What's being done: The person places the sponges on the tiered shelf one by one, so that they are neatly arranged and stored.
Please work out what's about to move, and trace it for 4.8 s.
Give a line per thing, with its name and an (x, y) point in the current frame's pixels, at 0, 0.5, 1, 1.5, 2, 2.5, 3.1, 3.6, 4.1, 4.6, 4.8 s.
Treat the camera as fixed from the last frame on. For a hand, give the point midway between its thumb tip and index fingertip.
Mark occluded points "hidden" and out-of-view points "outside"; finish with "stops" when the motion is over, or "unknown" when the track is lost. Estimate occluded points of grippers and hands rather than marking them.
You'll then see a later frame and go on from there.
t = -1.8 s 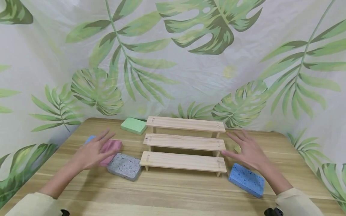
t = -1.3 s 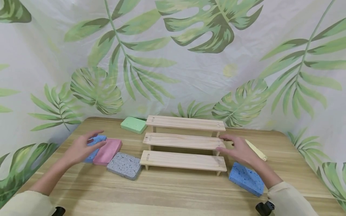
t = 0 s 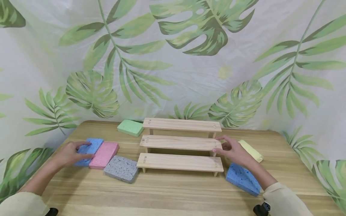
light blue speckled sponge: (89, 151) (90, 148) (88, 142) (95, 137) (107, 134) (116, 129) (129, 124) (143, 120) (150, 120) (161, 119) (166, 119)
left hand: (87, 148) (82, 144) (81, 141) (87, 138) (99, 135) (107, 132) (118, 126) (131, 122) (140, 123) (151, 122) (157, 121)

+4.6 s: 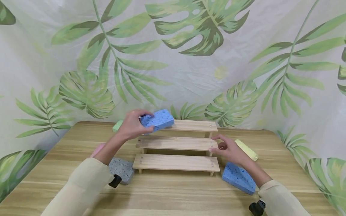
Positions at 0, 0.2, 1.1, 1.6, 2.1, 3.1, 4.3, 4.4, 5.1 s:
light blue speckled sponge: (157, 121) (162, 120) (177, 120) (186, 118) (192, 120) (195, 122) stops
left hand: (148, 122) (153, 121) (167, 121) (176, 119) (181, 120) (184, 123) (172, 123) (168, 123) (134, 125)

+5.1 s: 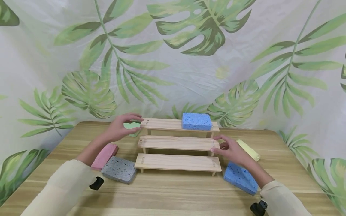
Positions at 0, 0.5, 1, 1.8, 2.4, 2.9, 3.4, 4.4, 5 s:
green sponge: (130, 127) (130, 127) (129, 128) (125, 137) (125, 138) (124, 133) (122, 129) (124, 119) (129, 116)
left hand: (136, 125) (120, 129) (122, 130) (117, 135) (116, 138) (114, 133) (112, 130) (113, 121) (117, 119)

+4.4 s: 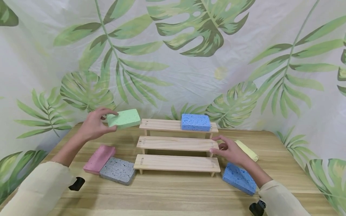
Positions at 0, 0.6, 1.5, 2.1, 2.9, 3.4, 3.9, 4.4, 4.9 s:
green sponge: (124, 119) (129, 116) (145, 116) (154, 119) (164, 120) stops
left hand: (112, 121) (117, 119) (133, 119) (142, 121) (151, 121) (152, 122) (153, 121) (153, 121) (140, 122)

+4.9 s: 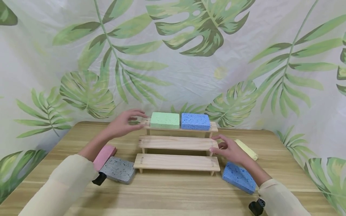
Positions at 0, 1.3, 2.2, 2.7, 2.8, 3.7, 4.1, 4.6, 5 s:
pink sponge: (104, 156) (101, 158) (102, 155) (107, 150) (107, 149) (111, 140) (114, 136) (118, 134) (121, 137)
left hand: (140, 122) (101, 149) (102, 149) (105, 148) (106, 148) (104, 140) (107, 137) (109, 136) (112, 139)

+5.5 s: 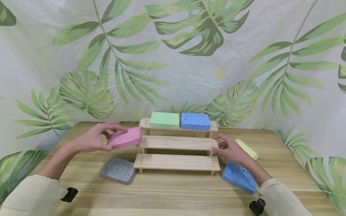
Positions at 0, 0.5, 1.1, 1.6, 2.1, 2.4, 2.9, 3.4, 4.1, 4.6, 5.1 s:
pink sponge: (125, 139) (133, 140) (150, 140) (162, 141) (171, 140) (176, 140) (184, 141) (189, 140) (192, 142) stops
left hand: (116, 140) (124, 142) (141, 142) (152, 142) (160, 141) (164, 142) (172, 143) (176, 143) (180, 145) (176, 145) (176, 145)

